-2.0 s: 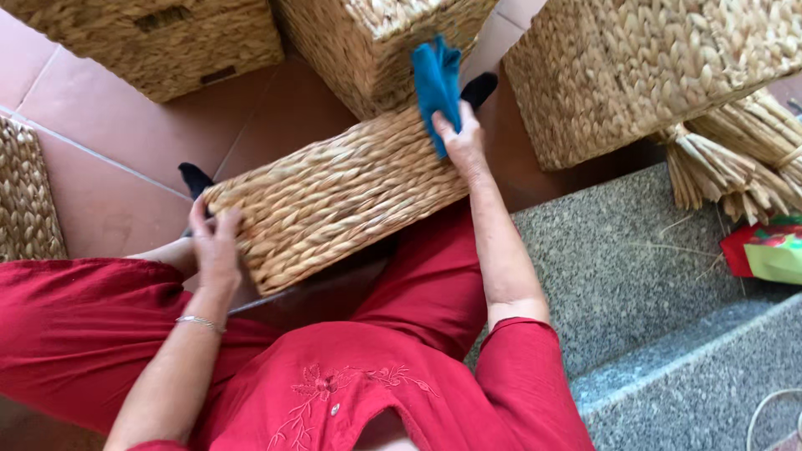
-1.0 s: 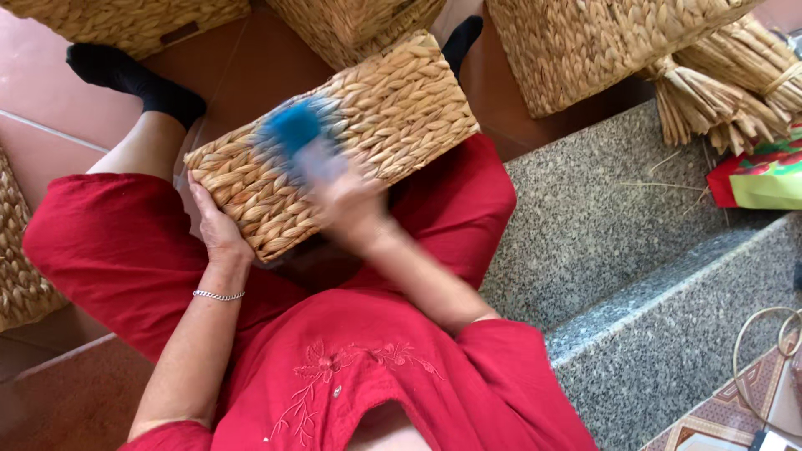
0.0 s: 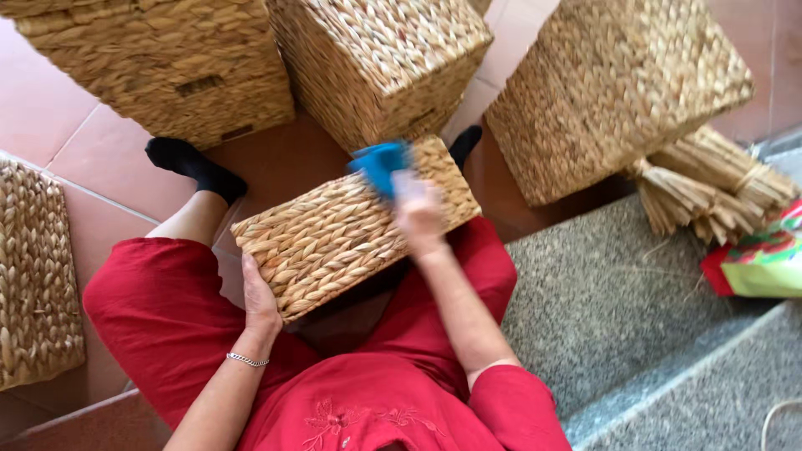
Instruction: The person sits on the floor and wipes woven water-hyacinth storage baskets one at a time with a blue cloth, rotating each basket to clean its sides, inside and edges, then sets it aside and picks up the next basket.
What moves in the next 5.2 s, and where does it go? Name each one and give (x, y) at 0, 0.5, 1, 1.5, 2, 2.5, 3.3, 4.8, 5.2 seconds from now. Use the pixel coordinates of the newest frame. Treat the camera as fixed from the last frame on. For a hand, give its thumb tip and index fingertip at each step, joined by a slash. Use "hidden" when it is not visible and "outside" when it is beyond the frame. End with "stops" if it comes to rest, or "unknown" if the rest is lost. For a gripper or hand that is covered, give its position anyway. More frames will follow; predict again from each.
woven water-hyacinth basket: (345, 232) (361, 216) (349, 226) (359, 221) (359, 236) (365, 230) (348, 231) (344, 225) (354, 220)
blue cloth: (382, 167) (286, 265) (482, 177) (326, 217) (481, 185) (475, 199) (463, 178) (421, 163) (344, 215)
woven water-hyacinth basket: (382, 53) (382, 53) (382, 53) (382, 53) (382, 53) (394, 64) (339, 49) stops
woven water-hyacinth basket: (370, 125) (370, 125) (370, 125) (370, 125) (370, 125) (390, 140) (344, 123) stops
left hand: (242, 249)/(260, 234) (251, 244)/(255, 231) (243, 249)/(246, 237) (239, 246)/(244, 237) (350, 174)/(328, 159) (377, 175)/(352, 168) (266, 213)/(238, 186) (261, 264)/(245, 246) (261, 265)/(248, 246)
right hand: (401, 200)/(398, 171) (323, 290)/(310, 264) (464, 204)/(484, 186) (366, 244)/(355, 220) (469, 211)/(492, 192) (467, 219)/(489, 202) (448, 209)/(466, 186) (407, 190)/(417, 165) (378, 245)/(366, 225)

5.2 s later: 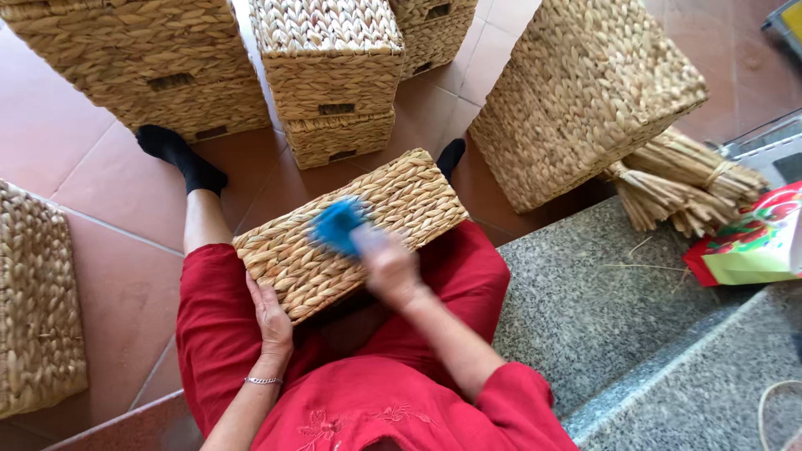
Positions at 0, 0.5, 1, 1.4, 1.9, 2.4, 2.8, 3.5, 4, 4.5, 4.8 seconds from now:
woven water-hyacinth basket: (351, 232) (356, 224) (338, 235) (353, 231) (352, 228) (338, 232) (366, 225) (365, 227) (354, 236) (350, 212) (348, 224)
blue cloth: (341, 225) (275, 275) (441, 165) (315, 245) (273, 279) (448, 166) (304, 241) (297, 274) (462, 184) (457, 171) (333, 250)
left hand: (263, 279)/(249, 263) (264, 276)/(265, 260) (262, 279)/(252, 265) (256, 292)/(252, 277) (270, 299)/(256, 283) (257, 288)/(246, 276) (268, 286)/(268, 268) (273, 282)/(268, 270) (252, 258)/(250, 251) (233, 250)/(223, 244) (216, 230)/(204, 207)
right hand: (375, 253)/(363, 234) (326, 293)/(310, 274) (421, 197)/(438, 177) (361, 271)/(343, 249) (319, 300)/(309, 281) (432, 197)/(445, 175) (347, 264)/(332, 242) (343, 279)/(326, 262) (466, 187)/(463, 184) (459, 203)/(465, 183) (373, 283)/(366, 250)

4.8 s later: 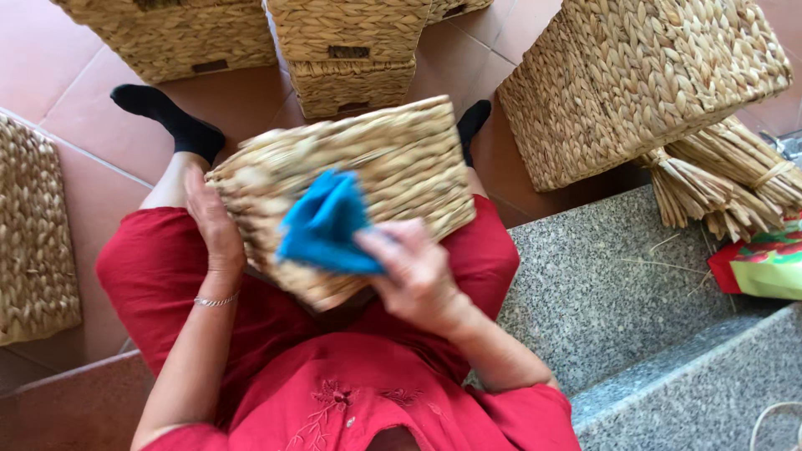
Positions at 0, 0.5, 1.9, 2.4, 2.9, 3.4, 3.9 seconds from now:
woven water-hyacinth basket: (351, 188) (325, 214) (322, 214) (321, 213) (325, 217) (340, 207) (308, 225)
blue cloth: (326, 225) (438, 139) (365, 158) (415, 93) (310, 134) (247, 258) (379, 131)
left hand: (205, 183)/(194, 155) (243, 198)/(229, 167) (222, 215)/(221, 191) (213, 211)/(237, 188) (207, 218)/(233, 193) (198, 227)/(229, 195) (209, 214)/(230, 190)
right hand: (367, 265)/(362, 231) (432, 180)/(452, 150) (381, 211)/(382, 178) (409, 132)/(421, 99) (363, 183)/(351, 150) (309, 291)/(284, 263) (386, 175)/(401, 139)

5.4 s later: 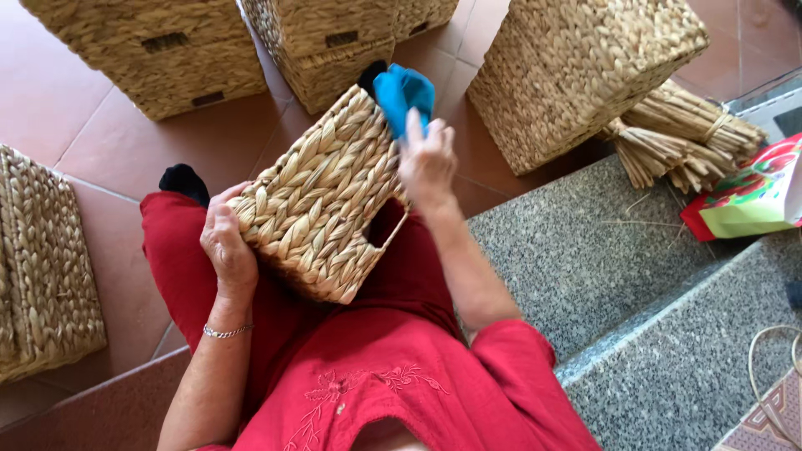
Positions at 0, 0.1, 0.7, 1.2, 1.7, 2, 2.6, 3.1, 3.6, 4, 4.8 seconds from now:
woven water-hyacinth basket: (321, 200) (321, 199) (316, 201) (318, 203) (333, 193) (317, 197) (321, 189) (323, 196) (338, 179) (311, 202) (324, 191)
blue cloth: (403, 98) (364, 130) (383, 97) (369, 85) (285, 178) (384, 90) (386, 84) (333, 155) (270, 230) (371, 92) (315, 182)
right hand: (399, 142)/(408, 109) (369, 180)/(372, 147) (381, 149)/(384, 114) (385, 131)/(380, 98) (332, 212)/(320, 185) (390, 139)/(389, 103) (392, 122)/(393, 90) (378, 191)/(365, 164) (318, 263)/(301, 237) (377, 142)/(372, 109) (350, 228)/(336, 200)

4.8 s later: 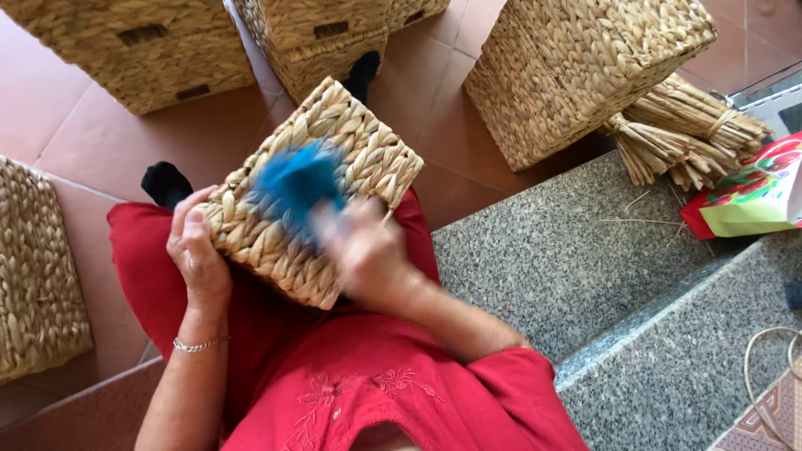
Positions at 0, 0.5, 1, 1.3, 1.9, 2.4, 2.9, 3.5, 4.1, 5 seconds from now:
woven water-hyacinth basket: (311, 194) (303, 205) (300, 212) (297, 213) (237, 219) (226, 227) (233, 238) (231, 186) (267, 185) (257, 220)
blue cloth: (298, 188) (369, 87) (315, 110) (365, 100) (331, 138) (340, 197) (360, 174) (259, 166) (203, 189) (260, 173)
left hand: (193, 214)/(214, 192) (201, 218)/(219, 196) (200, 217)/(218, 197) (187, 221)/(209, 199) (110, 220)/(126, 207) (260, 148)/(222, 149) (222, 166)/(186, 173) (111, 195)/(94, 168) (169, 201)/(142, 175) (118, 213)/(114, 214)
right hand: (337, 235)/(321, 207) (375, 131)/(377, 96) (357, 153)/(341, 122) (371, 149)/(373, 120) (351, 159)/(344, 150) (344, 206)/(340, 203) (358, 190)/(363, 176) (308, 200)/(293, 173) (275, 222)/(252, 198) (310, 201)/(287, 182)

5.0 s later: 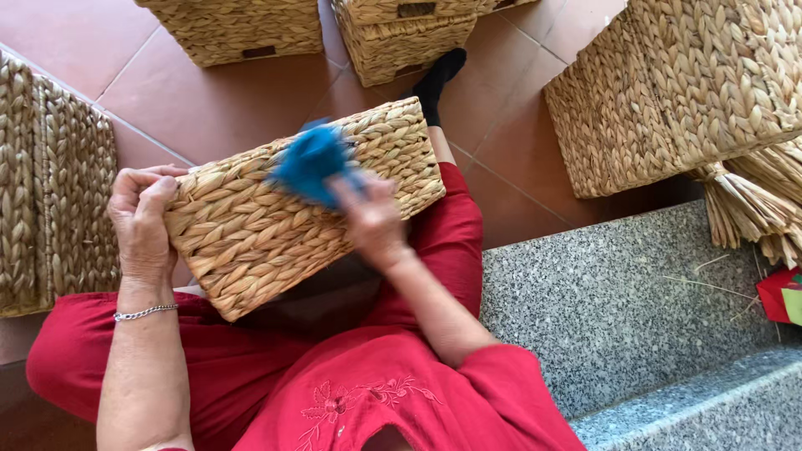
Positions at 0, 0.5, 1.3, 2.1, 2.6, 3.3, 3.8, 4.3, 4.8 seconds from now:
woven water-hyacinth basket: (301, 210) (324, 208) (324, 203) (320, 203) (324, 201) (315, 205) (298, 203) (310, 174) (318, 166)
blue cloth: (313, 164) (226, 217) (228, 218) (282, 172) (261, 200) (330, 180) (431, 152) (289, 199) (300, 175)
left hand: (166, 183)/(163, 185) (181, 193)/(193, 181) (185, 182)/(193, 182) (182, 179)/(191, 179) (186, 180)/(195, 179) (182, 184)/(172, 167) (214, 228)/(166, 208) (217, 221)/(179, 202) (237, 228)/(201, 209)
right hand: (359, 202)/(339, 179) (293, 244)/(266, 222) (287, 243)/(258, 227) (337, 209)/(316, 185) (308, 241)/(294, 211) (344, 233)/(339, 204) (427, 192)/(436, 162) (335, 235)/(316, 210) (333, 227)/(317, 197)

